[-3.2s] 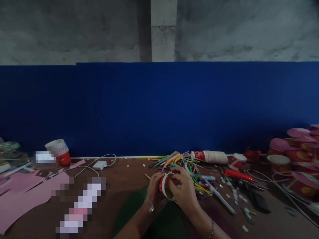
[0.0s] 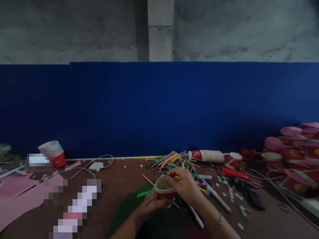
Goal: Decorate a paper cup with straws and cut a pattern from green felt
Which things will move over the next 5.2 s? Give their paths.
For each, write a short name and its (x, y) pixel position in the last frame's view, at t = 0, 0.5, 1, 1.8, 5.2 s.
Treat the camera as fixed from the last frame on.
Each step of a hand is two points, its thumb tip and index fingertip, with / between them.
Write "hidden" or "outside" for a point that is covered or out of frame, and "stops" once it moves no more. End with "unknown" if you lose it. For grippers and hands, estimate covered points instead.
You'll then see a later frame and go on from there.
red paper cup with straws: (165, 189) (162, 180) (158, 180) (156, 173) (167, 184)
right hand: (169, 177)/(167, 178) (159, 195)/(154, 190) (167, 185)/(165, 177) (171, 168)/(172, 171) (172, 175)/(171, 175)

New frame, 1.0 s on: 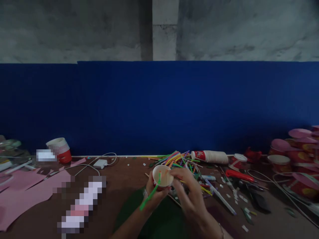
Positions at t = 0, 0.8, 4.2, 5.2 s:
red paper cup with straws: (162, 178) (160, 172) (170, 183) (152, 163)
right hand: (171, 184)/(169, 176) (175, 167)/(176, 170) (176, 174)/(174, 174) (182, 163)/(183, 153)

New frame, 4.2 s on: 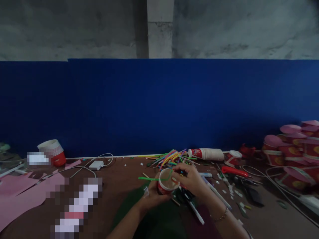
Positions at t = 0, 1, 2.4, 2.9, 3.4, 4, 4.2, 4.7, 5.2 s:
red paper cup with straws: (168, 182) (150, 163) (148, 155) stops
left hand: (173, 196)/(170, 179) (155, 168)/(148, 163) (151, 162)/(144, 155) (150, 170)/(150, 161) (157, 166)/(160, 163) (164, 173)/(171, 167) (166, 169)/(169, 162) (147, 169)/(148, 166) (141, 176)/(144, 171)
right hand: (173, 173)/(172, 173) (179, 162)/(180, 152) (174, 202)/(170, 196) (159, 185)/(160, 186) (157, 183)/(161, 183) (168, 172)/(169, 168) (167, 169)/(170, 164) (186, 187)/(184, 187) (170, 184)/(169, 175)

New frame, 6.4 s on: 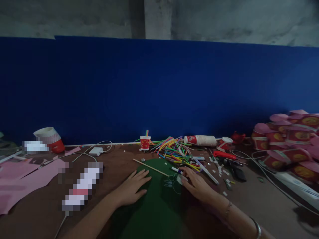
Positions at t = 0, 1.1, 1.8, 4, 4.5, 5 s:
green felt sheet: (152, 200) (150, 196) (148, 192) (150, 195) stops
clear circle stencil: (172, 184) (160, 199) (162, 195) (158, 188) stops
small tape roll: (180, 179) (175, 167) stops
white marker pen: (177, 171) (186, 170) (186, 170) (172, 173) (166, 171) (166, 172)
left hand: (148, 192)/(153, 177) (146, 195)/(157, 185) (154, 187)/(160, 175) (150, 182)/(157, 175) stops
right hand: (183, 179)/(178, 169) (192, 163)/(188, 163) (193, 165)/(191, 163) (163, 166)/(161, 171) (160, 173)/(165, 176) (161, 174)/(165, 177)

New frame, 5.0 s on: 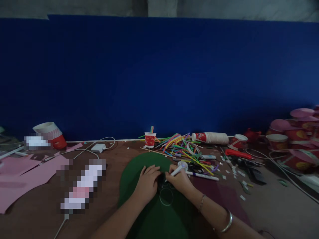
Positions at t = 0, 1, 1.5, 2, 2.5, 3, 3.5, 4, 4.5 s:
clear circle stencil: (166, 191) (166, 191) (166, 191) (166, 191) (166, 191) (166, 191) (166, 191) (166, 191) (162, 184)
white marker pen: (175, 173) (176, 173) (176, 173) (177, 172) (176, 172) (176, 172) (175, 172) (176, 173) (181, 170)
left hand: (153, 181)/(163, 175) (153, 181)/(163, 175) (153, 181)/(163, 175) (153, 180)/(162, 174) (153, 180)/(163, 174) (153, 180)/(163, 175) (153, 180)/(163, 175) (153, 181)/(163, 175) (158, 178)/(159, 170)

